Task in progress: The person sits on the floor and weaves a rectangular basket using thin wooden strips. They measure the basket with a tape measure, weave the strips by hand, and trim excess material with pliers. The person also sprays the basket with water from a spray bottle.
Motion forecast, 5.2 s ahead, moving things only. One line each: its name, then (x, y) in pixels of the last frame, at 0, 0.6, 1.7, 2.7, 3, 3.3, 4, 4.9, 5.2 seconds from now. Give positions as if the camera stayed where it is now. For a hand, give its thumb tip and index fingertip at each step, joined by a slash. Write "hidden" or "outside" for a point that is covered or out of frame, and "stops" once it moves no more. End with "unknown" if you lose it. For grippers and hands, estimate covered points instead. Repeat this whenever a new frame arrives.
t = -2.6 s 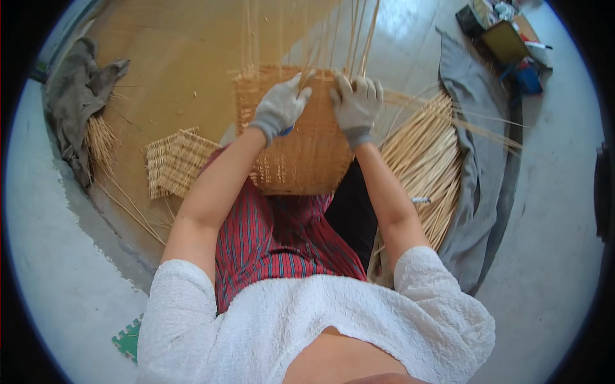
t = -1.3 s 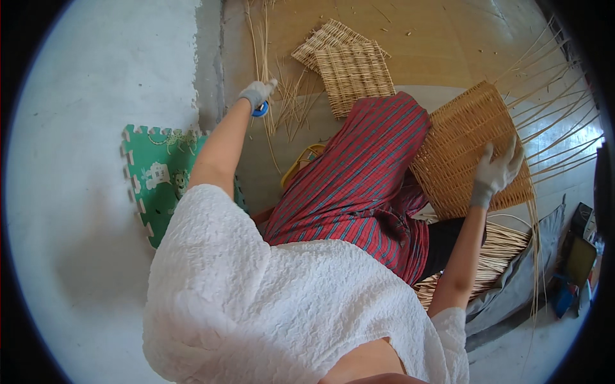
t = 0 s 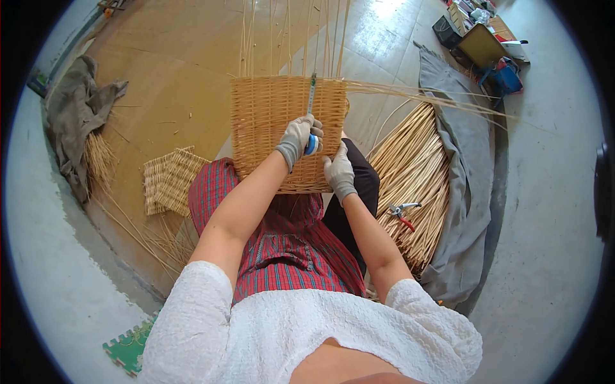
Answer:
woven wicker basket: (286, 132) (286, 125) (289, 119) (290, 128) (287, 134) (286, 150) (286, 141) (283, 149) (283, 147)
blue tape measure: (311, 144) (313, 201) (292, 217) (276, 205) (277, 209) (277, 207) (277, 203) (386, 128) (386, 128)
left hand: (311, 115)/(320, 124) (310, 180)/(314, 181) (293, 195)/(299, 201) (273, 184)/(276, 185) (275, 184)/(280, 188) (257, 142)/(255, 135) (289, 187)/(288, 187) (217, 114)/(214, 122) (217, 113)/(214, 121)
right hand: (325, 156)/(344, 141) (329, 136)/(341, 131) (332, 134)/(343, 126) (332, 139)/(343, 131) (330, 153)/(343, 141) (324, 190)/(336, 174) (274, 188)/(286, 168) (374, 125)/(386, 125) (374, 125)/(385, 126)

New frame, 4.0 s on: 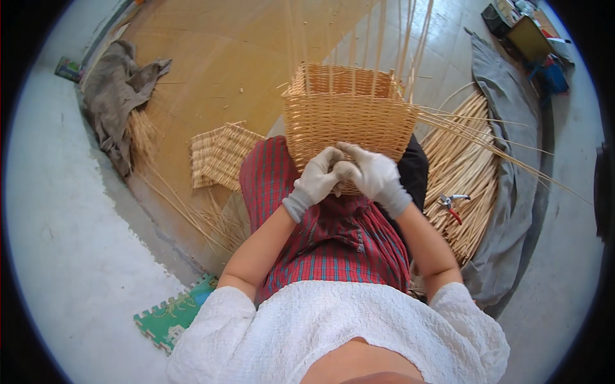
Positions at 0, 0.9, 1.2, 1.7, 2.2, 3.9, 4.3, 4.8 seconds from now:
woven wicker basket: (348, 120) (340, 128) (341, 126) (343, 129) (347, 126) (347, 123) (344, 131) (343, 133)
blue tape measure: (336, 182) (445, 115) (444, 115) (388, 168) (390, 154) (330, 188) (324, 207) (324, 210)
left hand: (349, 167)/(348, 167) (274, 90)/(270, 98) (273, 89)/(270, 97) (296, 139)/(282, 128) (302, 131)/(291, 118) (328, 173)/(338, 182) (319, 185)/(328, 190) (318, 188)/(324, 193)
right hand: (335, 167)/(346, 147) (434, 110)/(444, 111) (434, 110)/(444, 113) (387, 147)/(386, 150) (394, 134)/(388, 142) (317, 56)/(314, 63) (313, 55)/(311, 59) (314, 54)/(311, 56)

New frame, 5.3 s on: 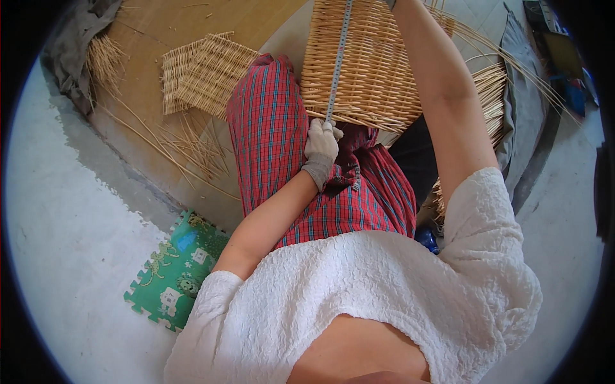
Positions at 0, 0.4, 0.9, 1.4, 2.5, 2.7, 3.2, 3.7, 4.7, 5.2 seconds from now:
woven wicker basket: (363, 63) (364, 65) (367, 67) (369, 65) (368, 69) (371, 69) (371, 71) (375, 71) (383, 55) (382, 54)
blue tape measure: (331, 140) (345, 151) (345, 151) (348, 150) (360, 154) (361, 155) (373, 157) (373, 158) (440, 162) (440, 167)
left hand: (327, 121)/(333, 124) (344, 125)/(350, 130) (345, 125)/(351, 129) (348, 125)/(353, 129) (362, 129)/(367, 132) (364, 129)/(369, 134) (377, 132)/(382, 139) (376, 134)/(379, 141) (437, 23)/(428, 5) outside
right hand: outside outside outside outside outside outside outside outside (450, 148)/(447, 147) (455, 97)/(464, 91)

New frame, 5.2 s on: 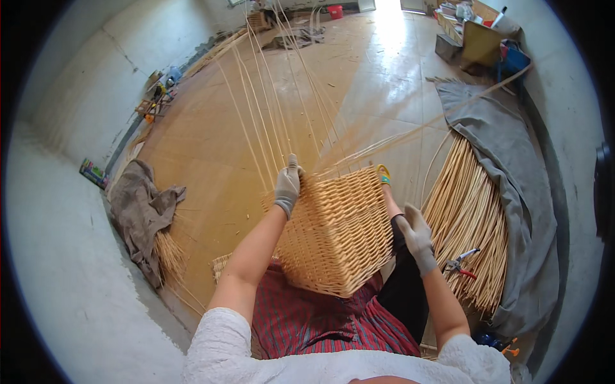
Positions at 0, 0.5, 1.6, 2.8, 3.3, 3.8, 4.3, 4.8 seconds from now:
woven wicker basket: (332, 230) (293, 229) (327, 255) (323, 256) (326, 251) (324, 258) (321, 255) (326, 257)
left hand: (291, 161)/(301, 176) (272, 248)/(258, 234) (285, 266)/(275, 253) (289, 255)/(278, 239) (297, 248)/(277, 235) (293, 241)/(276, 232) (285, 251)/(278, 246) (316, 232)/(314, 241)
right hand: (397, 220)/(406, 208) (333, 223)/(339, 202) (373, 259)/(381, 241) (361, 243)/(356, 241) (319, 288)/(314, 281) (283, 187)/(280, 157) (358, 239)/(356, 231) (335, 199)/(328, 182)

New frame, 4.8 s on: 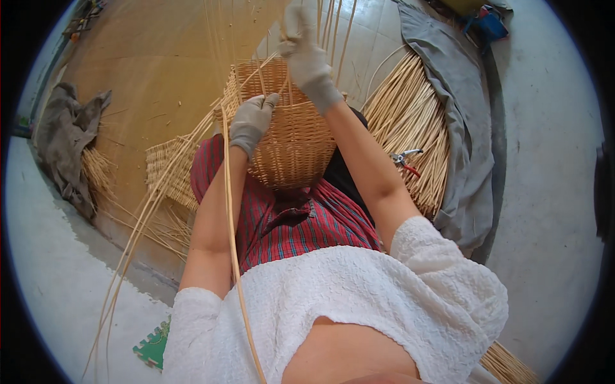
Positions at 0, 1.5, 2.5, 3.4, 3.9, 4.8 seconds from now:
left hand: (276, 95)/(270, 109) (238, 146)/(236, 133) (274, 90)/(269, 90) (216, 135)/(212, 133) (244, 123)/(237, 102) (275, 134)/(278, 99)
right hand: (304, 60)/(301, 43) (307, 84)/(308, 78) (360, 99)/(357, 94) (280, 135)/(278, 110) (298, 125)/(290, 116) (303, 84)/(302, 65)

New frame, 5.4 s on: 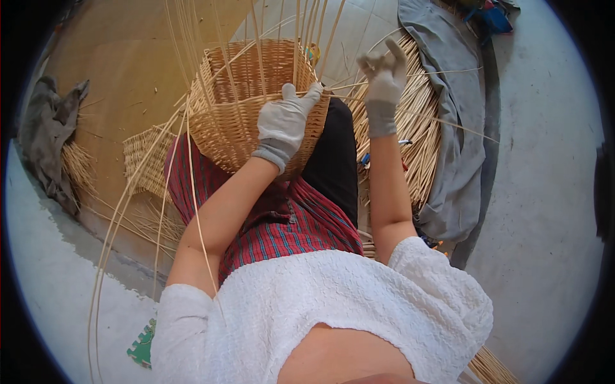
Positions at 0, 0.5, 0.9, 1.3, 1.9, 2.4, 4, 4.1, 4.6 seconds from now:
left hand: (295, 109)/(314, 85) (279, 99)/(282, 89) (316, 87)/(321, 72) (204, 136)/(189, 113) (208, 138)/(183, 116) (203, 138)/(184, 118) (229, 99)/(226, 76) (225, 101)/(218, 77) (272, 118)/(287, 90)
right hand: (374, 58)/(372, 50) (313, 91)/(337, 63) (319, 70)/(333, 61) (198, 64)/(235, 56) (191, 66)/(210, 42) (149, 49)/(171, 17) (263, 66)/(263, 42) (290, 68)/(301, 41) (364, 99)/(359, 89)

